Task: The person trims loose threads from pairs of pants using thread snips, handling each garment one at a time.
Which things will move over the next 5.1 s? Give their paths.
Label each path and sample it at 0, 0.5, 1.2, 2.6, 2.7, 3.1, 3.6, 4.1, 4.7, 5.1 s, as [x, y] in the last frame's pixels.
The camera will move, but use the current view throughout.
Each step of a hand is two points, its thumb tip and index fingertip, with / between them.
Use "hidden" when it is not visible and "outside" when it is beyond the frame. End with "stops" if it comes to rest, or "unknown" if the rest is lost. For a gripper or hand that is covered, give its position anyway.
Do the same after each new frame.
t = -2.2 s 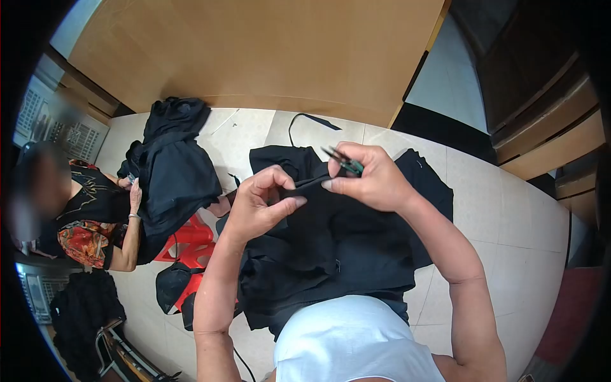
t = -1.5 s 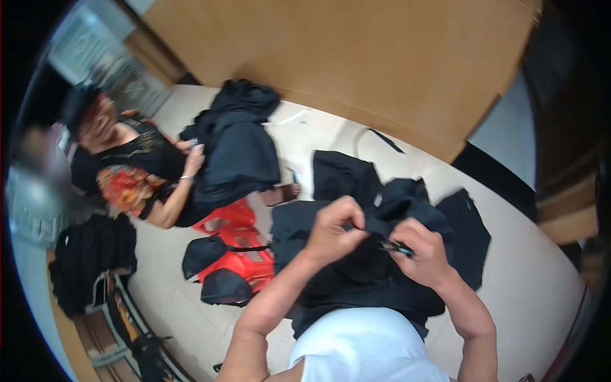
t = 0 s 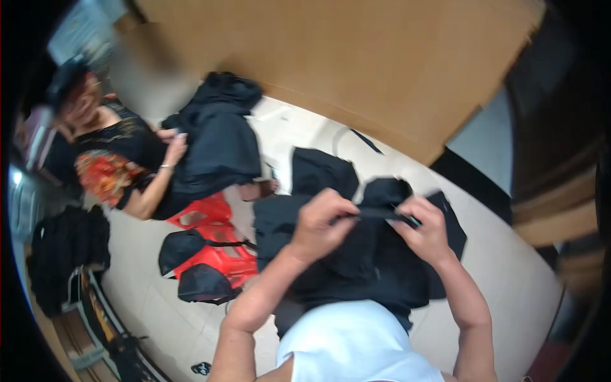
green-handled thread snips: [407, 219] [406, 249] [413, 260] [450, 193] [461, 191] [471, 194] [452, 251] [448, 274] [548, 226] [465, 272]
black pants: [348, 248] [357, 241] [354, 239] [385, 236] [393, 235] [403, 234] [370, 236] [400, 226] [505, 192] [452, 232]
left hand: [350, 218]/[354, 214] [344, 214]/[345, 213] [343, 246]/[349, 244] [417, 190]/[421, 187] [425, 188]/[430, 185] [433, 182]/[439, 179] [314, 298]/[313, 285] [332, 221]/[333, 212] [486, 145]/[489, 145] [445, 194]/[446, 194]
right hand: [395, 223]/[395, 215] [405, 247]/[402, 241] [405, 259]/[405, 254] [440, 199]/[437, 198] [451, 199]/[448, 198] [462, 200]/[457, 199] [440, 254]/[444, 247] [448, 279]/[445, 270] [543, 226]/[542, 219] [464, 276]/[466, 268]

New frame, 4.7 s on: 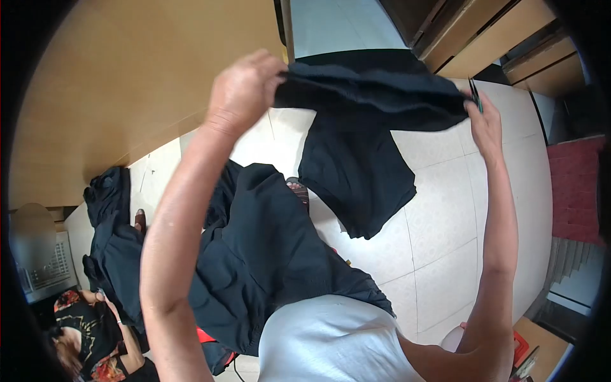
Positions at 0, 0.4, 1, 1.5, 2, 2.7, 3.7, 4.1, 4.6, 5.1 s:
green-handled thread snips: [476, 99] [398, 195] [377, 211] [256, 306] [221, 284] [218, 283] [210, 332] [187, 318] [206, 324] [206, 322]
black pants: [372, 94] [346, 162] stops
black pants: [267, 253] [267, 253] [267, 253] [235, 266] [227, 287] [228, 286] [211, 292] [215, 297] [213, 291] [208, 288]
left hand: [274, 77]/[281, 70] [302, 146]/[305, 142] [258, 311]/[253, 304] [242, 319]/[246, 314] [198, 324]/[200, 319] [207, 325]/[209, 320] [203, 337]/[204, 333] [205, 339]/[207, 337] [204, 335]/[205, 335] [203, 336]/[206, 332]
right hand: [468, 104]/[460, 92] [399, 200]/[395, 189] [369, 216]/[375, 210] [259, 308]/[250, 300] [218, 298]/[217, 297] [216, 296]/[218, 298] [211, 329]/[202, 330] [192, 331]/[200, 325] [207, 328]/[208, 316] [210, 322]/[210, 318]

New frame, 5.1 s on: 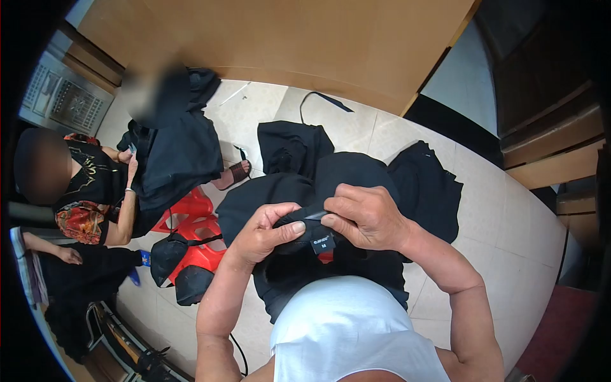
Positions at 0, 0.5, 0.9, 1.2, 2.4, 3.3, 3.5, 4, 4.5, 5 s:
green-handled thread snips: [321, 214] [329, 219] [308, 217] [280, 230] [295, 216] [287, 242] [263, 231] [275, 237] [283, 239] [272, 237]
black pants: [307, 199] [282, 218] [273, 219] [263, 221] [271, 214] [282, 217] [270, 225] [273, 216] [280, 212] [273, 214]
left hand: [303, 227]/[308, 226] [297, 232]/[301, 234] [289, 232]/[295, 235] [276, 226]/[281, 227] [271, 227]/[274, 230] [274, 227]/[278, 230] stops
right hand: [327, 216]/[329, 212] [320, 228]/[326, 221] [296, 223]/[306, 220] [270, 235]/[280, 233] [296, 207]/[294, 229] [290, 249]/[291, 260] [263, 244]/[269, 245] [274, 249]/[283, 252] [281, 250]/[288, 253] [269, 251]/[277, 253]

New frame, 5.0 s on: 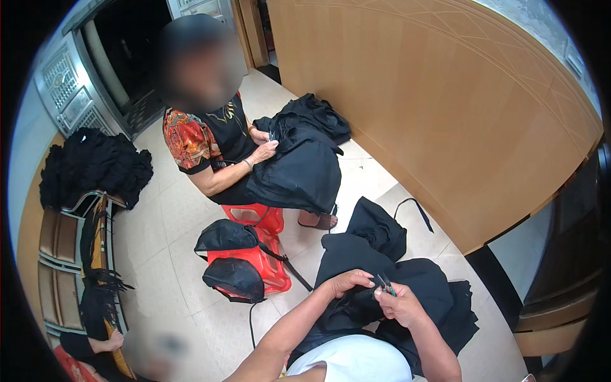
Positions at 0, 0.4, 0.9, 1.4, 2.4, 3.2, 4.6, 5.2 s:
green-handled thread snips: [387, 286] [397, 282] [424, 286] [417, 296] [433, 282] [431, 289] [424, 280] [410, 291]
black pants: [377, 272] [379, 277] [397, 282] [409, 282] [412, 282] [413, 285] [405, 285] [410, 279]
left hand: [372, 283]/[374, 286] [370, 285]/[373, 288] [389, 283]/[393, 281] [397, 281]/[400, 280] [406, 294]/[412, 285] [411, 284]/[410, 283] [401, 293]/[403, 284] [402, 288]/[404, 280]
right hand: [376, 294]/[381, 299] [386, 291]/[388, 294] [414, 292]/[412, 294] [411, 295]/[410, 294] [419, 289]/[421, 290] [425, 289]/[424, 291] [416, 282]/[416, 287] [410, 289]/[413, 289]

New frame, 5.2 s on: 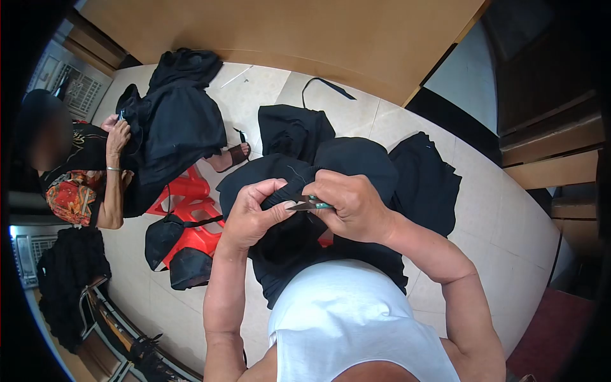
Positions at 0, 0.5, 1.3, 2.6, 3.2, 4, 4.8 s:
green-handled thread snips: [311, 204] [331, 179] [326, 180] [332, 202] [340, 189] [359, 165] [342, 190]
black pants: [301, 188] [305, 195] [315, 169] [314, 175] [316, 177] [323, 171] [321, 181]
left hand: [295, 207]/[295, 194] [299, 209]/[301, 199] [307, 183]/[313, 175] [308, 185]/[309, 179] [312, 188]/[314, 178] [316, 179]/[316, 170] [312, 193]/[311, 182]
right hand: [310, 201]/[312, 200] [329, 184]/[331, 193] [330, 180]/[344, 183] [332, 186]/[332, 191] [337, 191]/[335, 189] [351, 170]/[358, 176] [338, 196]/[353, 195]

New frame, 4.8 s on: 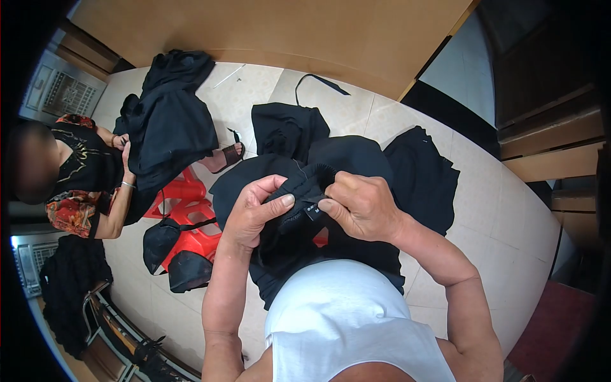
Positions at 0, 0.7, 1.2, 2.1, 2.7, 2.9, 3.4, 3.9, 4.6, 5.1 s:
green-handled thread snips: [325, 197] [334, 188] [309, 192] [311, 189] [320, 179] [319, 192] [309, 199] [342, 196] [390, 109] [336, 81]
black pants: [303, 189] [299, 183] [295, 184] [288, 186] [287, 194] [287, 192] [283, 194] [299, 191] [319, 167] [295, 142]
left hand: [294, 201]/[294, 190] [278, 208]/[276, 214] unknown
right hand: [320, 203]/[336, 201] [335, 198]/[337, 197] [313, 197]/[318, 194] [308, 194]/[313, 193] [304, 198]/[308, 199] [306, 206]/[310, 207] [307, 213]/[308, 211] [346, 195]/[337, 188] [381, 130]/[378, 119] [308, 110]/[312, 99]

